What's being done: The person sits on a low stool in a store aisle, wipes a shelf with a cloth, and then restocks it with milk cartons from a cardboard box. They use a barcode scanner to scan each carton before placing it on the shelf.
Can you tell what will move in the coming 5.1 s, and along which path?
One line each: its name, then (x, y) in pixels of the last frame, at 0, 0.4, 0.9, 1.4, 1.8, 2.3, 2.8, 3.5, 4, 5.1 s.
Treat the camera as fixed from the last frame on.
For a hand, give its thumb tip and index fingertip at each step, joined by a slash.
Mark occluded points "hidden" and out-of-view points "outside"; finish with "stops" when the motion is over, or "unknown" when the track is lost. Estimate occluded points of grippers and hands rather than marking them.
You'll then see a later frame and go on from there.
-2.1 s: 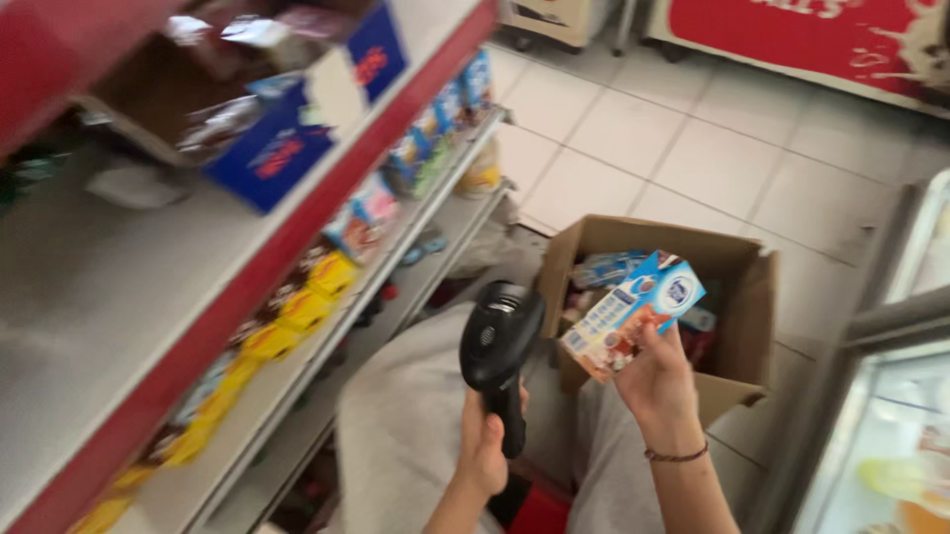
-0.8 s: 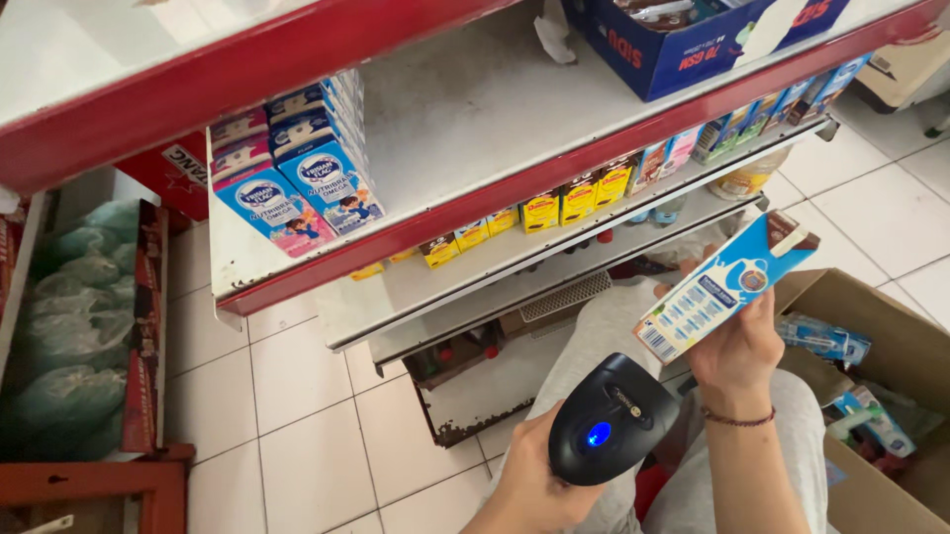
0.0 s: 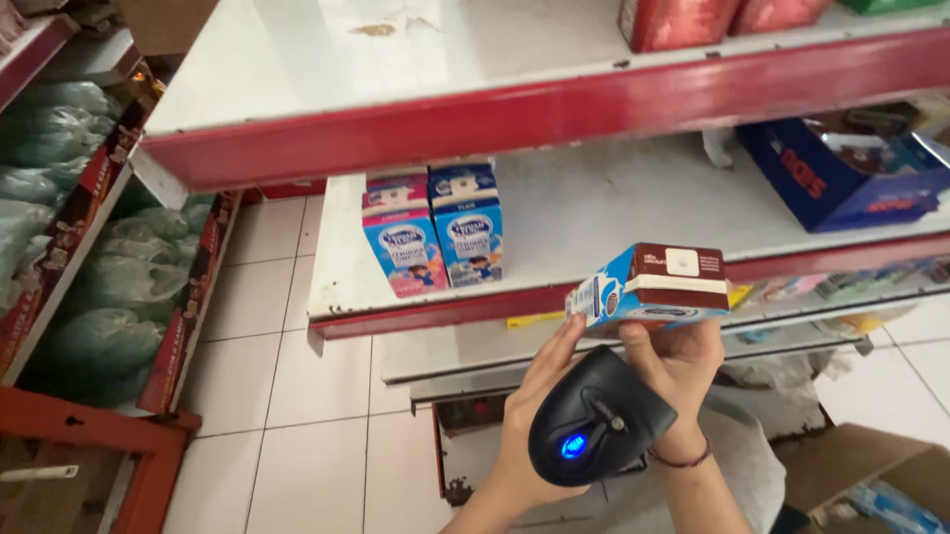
black barcode scanner: (598, 418) (578, 348) (581, 359) (576, 347) (576, 347) (570, 339) (608, 391) outside outside outside
Swiss chocolate milk carton: (650, 294) (610, 225) (599, 220) (588, 213) (580, 214) (575, 213) (590, 236) stops
blue full cream milk carton: (917, 522) (917, 522) (917, 522) (917, 522) (917, 522) (917, 522) (917, 522) (917, 522) (917, 522) outside
left hand: (612, 435)/(596, 355) (590, 368)/(574, 288) (591, 378)/(572, 311) (579, 368)/(567, 319) (585, 365)/(570, 308) (570, 358)/(568, 314) (618, 418)/(603, 357) outside outside outside
right hand: (628, 317)/(664, 275) (589, 280)/(638, 216) (590, 283)/(619, 258) (577, 283)/(600, 257) (577, 278)/(594, 253) (577, 278)/(593, 256) (644, 339)/(666, 311) outside outside outside

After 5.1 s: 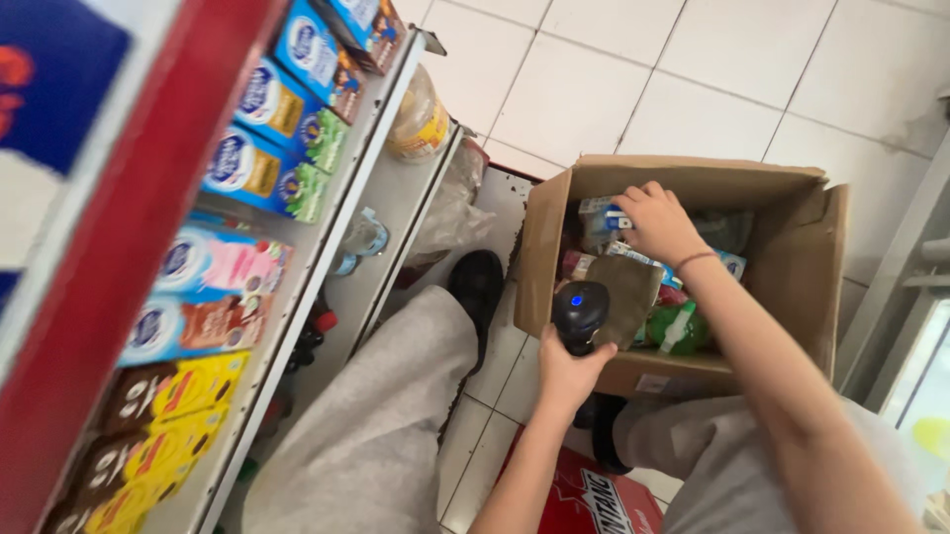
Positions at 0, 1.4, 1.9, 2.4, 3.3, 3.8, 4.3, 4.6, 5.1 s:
black barcode scanner: (580, 314) outside outside outside outside outside outside stops
blue full cream milk carton: (609, 223) outside outside outside outside outside outside outside outside
left hand: (610, 343)/(582, 324) outside outside outside outside outside outside outside outside
right hand: (628, 234)/(615, 203) outside outside outside outside outside outside outside outside

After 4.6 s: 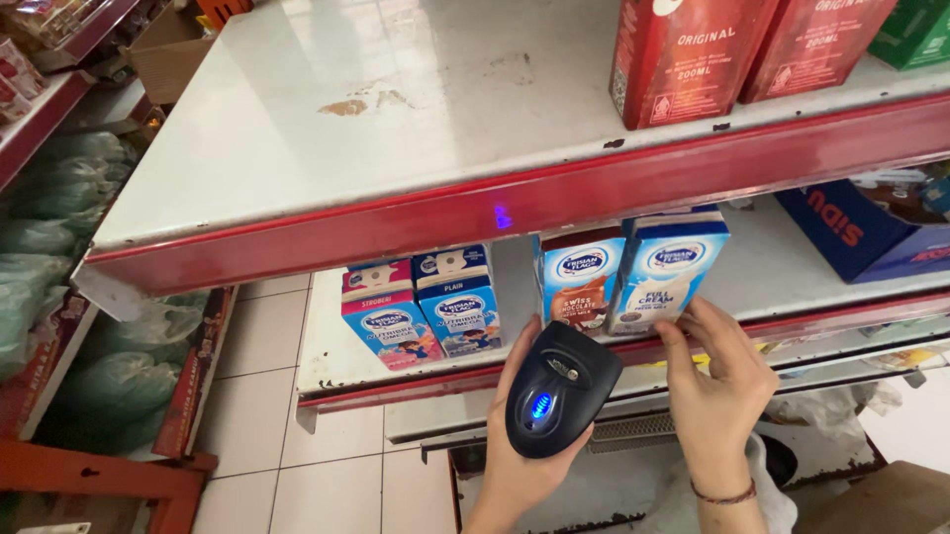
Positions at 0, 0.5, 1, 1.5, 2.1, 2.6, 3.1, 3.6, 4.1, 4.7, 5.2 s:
black barcode scanner: (561, 392) (551, 392) (547, 391) (563, 403) (576, 407) (673, 466) outside outside outside outside outside
blue full cream milk carton: (667, 271) (664, 273) (661, 268) (664, 266) (655, 268) (622, 257) stops
left hand: (592, 425)/(533, 320) (585, 429)/(535, 323) (583, 428)/(535, 330) (579, 427)/(551, 346) (574, 435)/(570, 362) (705, 516)/(682, 448) outside outside outside outside outside
right hand: (665, 324)/(688, 295) (666, 319)/(685, 290) (659, 315)/(677, 296) (661, 318)/(677, 302) (652, 318)/(669, 305) (733, 392)/(759, 375) outside outside outside outside outside

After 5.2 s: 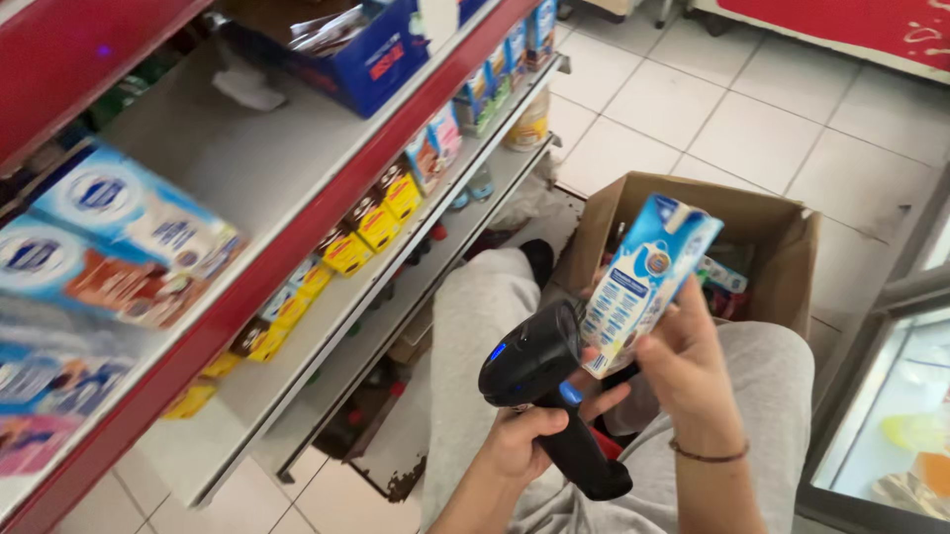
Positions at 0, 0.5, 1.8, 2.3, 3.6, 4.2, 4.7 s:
black barcode scanner: (537, 368) (533, 443) (283, 374) (267, 352) (265, 371) stops
blue full cream milk carton: (647, 285) (623, 302) (288, 260) (238, 232) (209, 205) (198, 206) (191, 206)
left hand: (563, 423)/(580, 342) (553, 504)/(535, 439) (335, 376)/(209, 326) (304, 356)/(208, 311) (311, 372)/(281, 358) (300, 375)/(268, 357) (304, 375)/(278, 361)
right hand: (645, 344)/(653, 262) (629, 341)/(630, 273) (304, 298)/(297, 263) (262, 275)/(262, 232) (234, 271)/(245, 240) (223, 269)/(232, 239) (219, 270)/(225, 239)

